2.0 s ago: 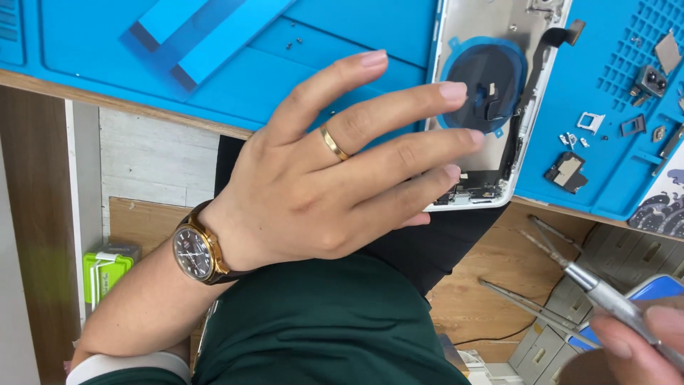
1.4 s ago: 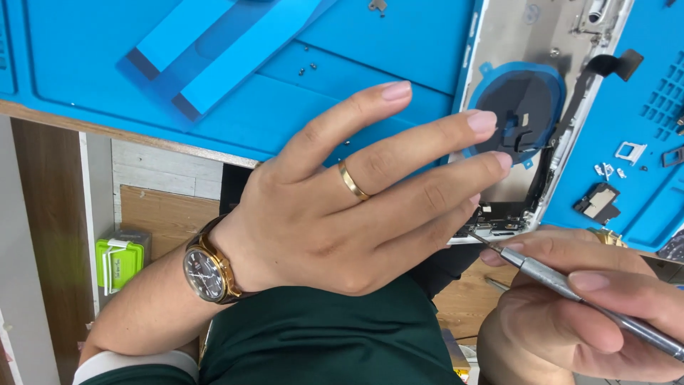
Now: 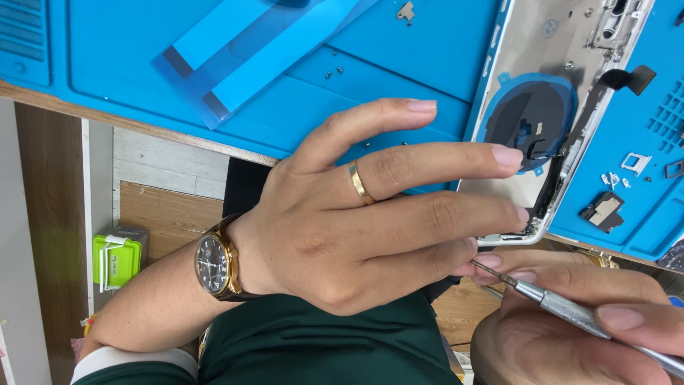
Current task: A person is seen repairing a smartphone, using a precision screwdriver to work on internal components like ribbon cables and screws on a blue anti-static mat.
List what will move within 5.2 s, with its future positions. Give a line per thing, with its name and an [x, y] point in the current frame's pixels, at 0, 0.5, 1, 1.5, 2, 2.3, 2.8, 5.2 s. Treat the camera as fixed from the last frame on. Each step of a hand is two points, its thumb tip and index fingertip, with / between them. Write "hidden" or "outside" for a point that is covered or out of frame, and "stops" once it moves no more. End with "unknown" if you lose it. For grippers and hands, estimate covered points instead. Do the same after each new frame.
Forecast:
silver precision screwdriver: [577, 313] [581, 300] [564, 289] [567, 301] [571, 282] [579, 287] [594, 289] hidden
left hand: [475, 246]/[491, 246] [466, 248]/[518, 182] [476, 218]/[519, 166] [479, 214]/[508, 166] [455, 226]/[492, 177] [443, 236]/[487, 183] [448, 243]/[487, 188] [450, 251]/[472, 189]
right hand: [642, 363]/[615, 304] [644, 335]/[623, 294] [581, 297]/[579, 279] [550, 324]/[548, 288] [553, 332]/[574, 267] [573, 345]/[592, 281] [588, 259]/[589, 242] unknown

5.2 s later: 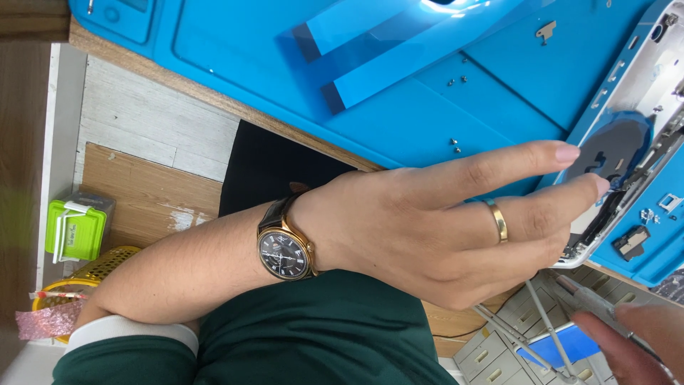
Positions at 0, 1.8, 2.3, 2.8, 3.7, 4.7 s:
silver precision screwdriver: hidden hidden hidden [623, 318] [639, 357] [570, 320]
left hand: [544, 277]/[552, 213] [545, 275]/[563, 208] [550, 275]/[572, 201] [543, 281]/[565, 211] [556, 271]/[567, 211] [583, 244]/[582, 200]

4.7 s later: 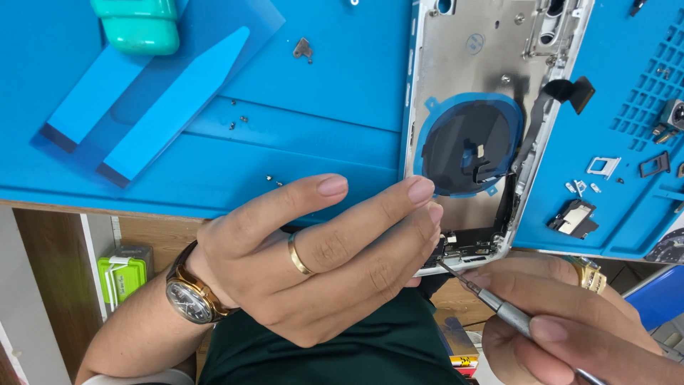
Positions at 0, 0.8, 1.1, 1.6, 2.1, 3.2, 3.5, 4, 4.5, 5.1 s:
silver precision screwdriver: [524, 323] [527, 309] [564, 318] [612, 326] [392, 327] [599, 335] outside outside outside outside
tiny screw: hidden hidden hidden hidden [277, 205] [492, 273] [485, 313] outside outside outside
left hand: [420, 273]/[431, 217] [418, 270]/[430, 215] [418, 289]/[431, 223] outside [102, 354]/[81, 291] outside/[260, 305] outside outside outside outside
right hand: [526, 304]/[464, 270] [532, 278]/[493, 279] [624, 350]/[594, 302] [655, 374]/[584, 312] [333, 280]/[360, 255] [579, 349]/[543, 313] outside outside outside outside/[588, 376]

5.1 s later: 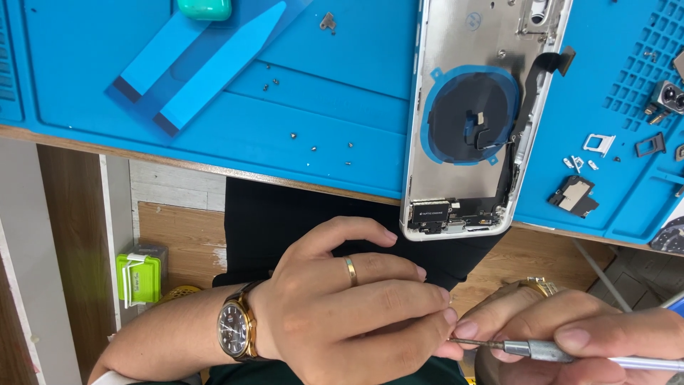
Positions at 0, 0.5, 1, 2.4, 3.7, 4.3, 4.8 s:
silver precision screwdriver: [558, 352] [558, 352] [562, 354] [508, 284] hidden [630, 292] [631, 294]
tiny screw: [451, 340] [453, 337] [451, 326] [447, 228] hidden hidden hidden
left hand: [457, 337]/[439, 330] [452, 332]/[443, 327] [458, 334]/[435, 295] [387, 213]/[434, 148] [413, 209]/[422, 160] [395, 221]/[430, 166] [384, 220]/[412, 179]
right hand: [607, 354]/[581, 330] [571, 368]/[570, 330] [565, 381]/[575, 333] [500, 300]/[513, 278] unknown

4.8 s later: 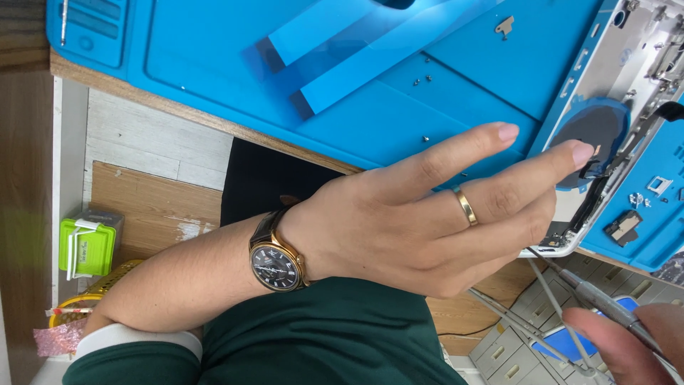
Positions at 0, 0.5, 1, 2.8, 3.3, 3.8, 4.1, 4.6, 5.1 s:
silver precision screwdriver: [609, 307] [606, 308] [606, 308] hidden [591, 306] [600, 307] [610, 309] [607, 315] [588, 312]
left hand: [524, 237]/[532, 195] [525, 241]/[533, 190] [531, 239]/[535, 190] [538, 252]/[547, 198] [541, 253]/[551, 198] [540, 248]/[543, 196] [535, 245]/[539, 195] [539, 252]/[542, 196] [550, 251]/[559, 198]
right hand: outside/[568, 309] [575, 343]/[582, 317] outside/[567, 304] unknown

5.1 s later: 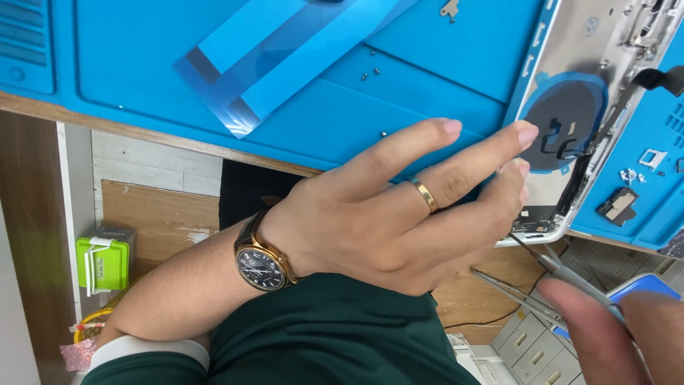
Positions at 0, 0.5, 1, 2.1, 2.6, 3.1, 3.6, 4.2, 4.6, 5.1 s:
silver precision screwdriver: [590, 294] [565, 292] [538, 278] [587, 320] [565, 320] [561, 321] [557, 321] outside outside [682, 306]
black phone speaker module: [618, 205] [618, 205] [618, 205] [618, 205] [618, 205] [618, 205] [618, 205] [618, 205] [618, 205] [609, 219]
left hand: [499, 238]/[517, 183] [508, 234]/[519, 189] [528, 224]/[530, 198] [534, 211]/[549, 191] [529, 213]/[531, 175] [533, 194]/[528, 166] [530, 210]/[535, 181] [534, 252]/[558, 198] [515, 267]/[543, 209] [517, 296]/[530, 212]

